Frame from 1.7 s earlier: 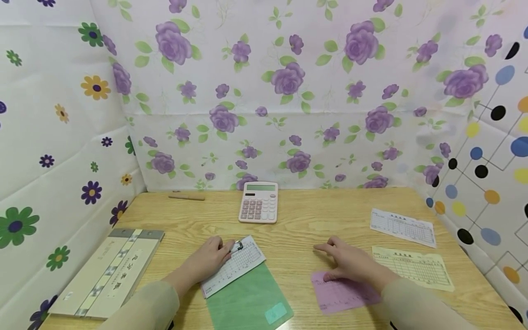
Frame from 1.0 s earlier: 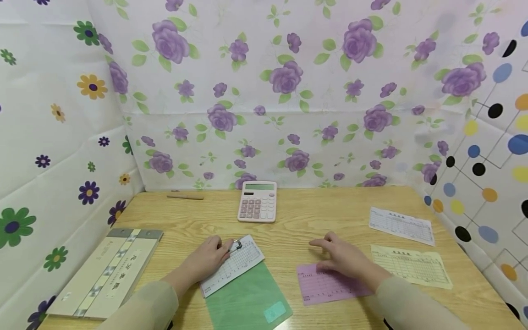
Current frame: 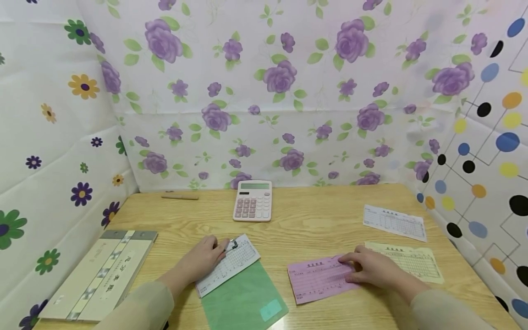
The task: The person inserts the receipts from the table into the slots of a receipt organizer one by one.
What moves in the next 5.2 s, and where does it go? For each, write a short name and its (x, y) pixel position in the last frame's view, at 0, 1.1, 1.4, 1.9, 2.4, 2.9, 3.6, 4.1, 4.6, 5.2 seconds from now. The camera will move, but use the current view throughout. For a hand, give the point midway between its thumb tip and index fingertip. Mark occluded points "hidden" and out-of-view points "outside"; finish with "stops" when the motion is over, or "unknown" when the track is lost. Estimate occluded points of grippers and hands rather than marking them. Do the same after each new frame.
pink receipt: (323, 279) (319, 275) (318, 269) (315, 262) (297, 248) (256, 267) (234, 279) (232, 279) (231, 281) (227, 277)
right hand: (336, 267) (333, 259) (332, 252) (328, 241) (313, 229) (271, 242) (251, 253) (247, 256) stops

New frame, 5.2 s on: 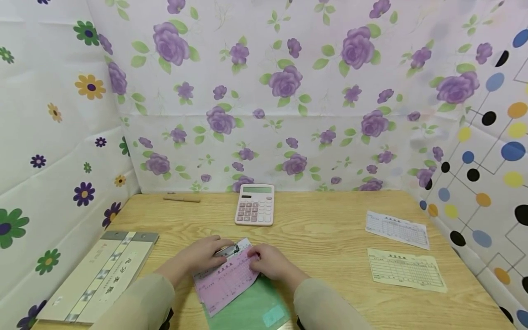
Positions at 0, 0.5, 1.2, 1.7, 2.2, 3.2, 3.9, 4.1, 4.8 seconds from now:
yellow receipt: (407, 270) (407, 270) (407, 270) (407, 270) (407, 270) (406, 267) (405, 270) (403, 270) (387, 264)
right hand: (247, 259) (245, 261) (241, 257) (240, 256) (267, 249) (364, 251) (401, 260) (397, 259) (391, 255)

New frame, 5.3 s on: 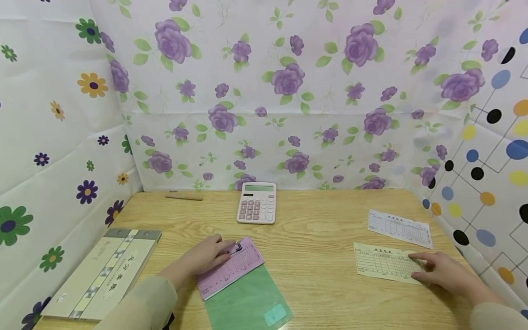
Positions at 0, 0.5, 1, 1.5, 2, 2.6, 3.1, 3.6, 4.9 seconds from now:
yellow receipt: (389, 263) (389, 264) (382, 262) (366, 260) (338, 250) (290, 254) (260, 271) (244, 282) (233, 276)
right hand: (402, 262) (401, 261) (396, 255) (380, 249) (354, 235) (305, 237) (276, 248) (260, 255) (247, 255)

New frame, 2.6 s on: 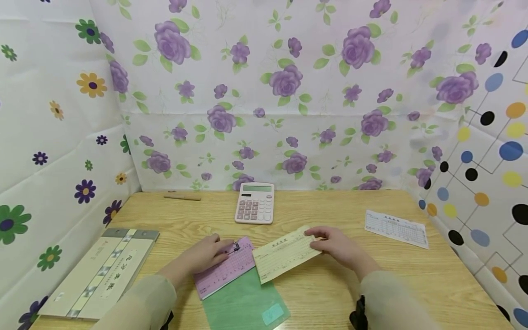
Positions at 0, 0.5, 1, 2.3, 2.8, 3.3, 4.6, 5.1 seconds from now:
yellow receipt: (287, 254) (258, 271) (242, 281) (231, 276) (228, 272) (231, 271) stops
white receipt: (396, 228) (396, 228) (396, 228) (396, 228) (396, 228) (396, 228) (396, 228) (384, 233)
right hand: (303, 236) (274, 248) (258, 255) (245, 255) (242, 251) (252, 247) (369, 233) (358, 243)

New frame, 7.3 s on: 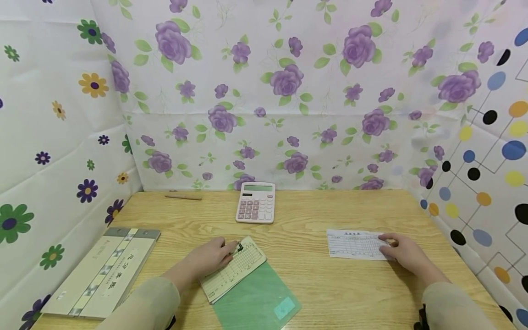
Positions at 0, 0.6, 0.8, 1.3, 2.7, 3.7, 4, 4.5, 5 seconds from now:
white receipt: (360, 245) (364, 245) (363, 242) (339, 237) (258, 274) (240, 279) (239, 279) (234, 280) (232, 279)
right hand: (373, 240) (378, 242) (377, 243) (353, 233) (272, 256) (257, 259) (256, 261) (250, 259) (246, 262)

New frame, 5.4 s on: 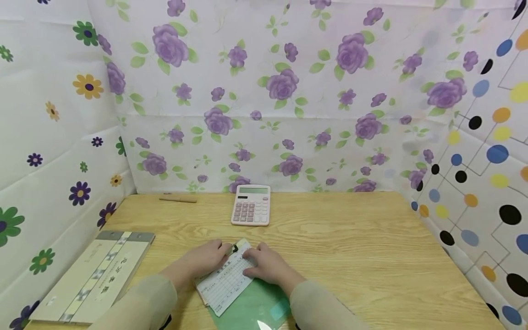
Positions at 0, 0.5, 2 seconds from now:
white receipt: (227, 280) (225, 275) (248, 266)
green clipboard: (246, 299) (244, 296) (257, 294)
left hand: (228, 250) (228, 249) (238, 246)
right hand: (240, 262) (238, 258) (266, 257)

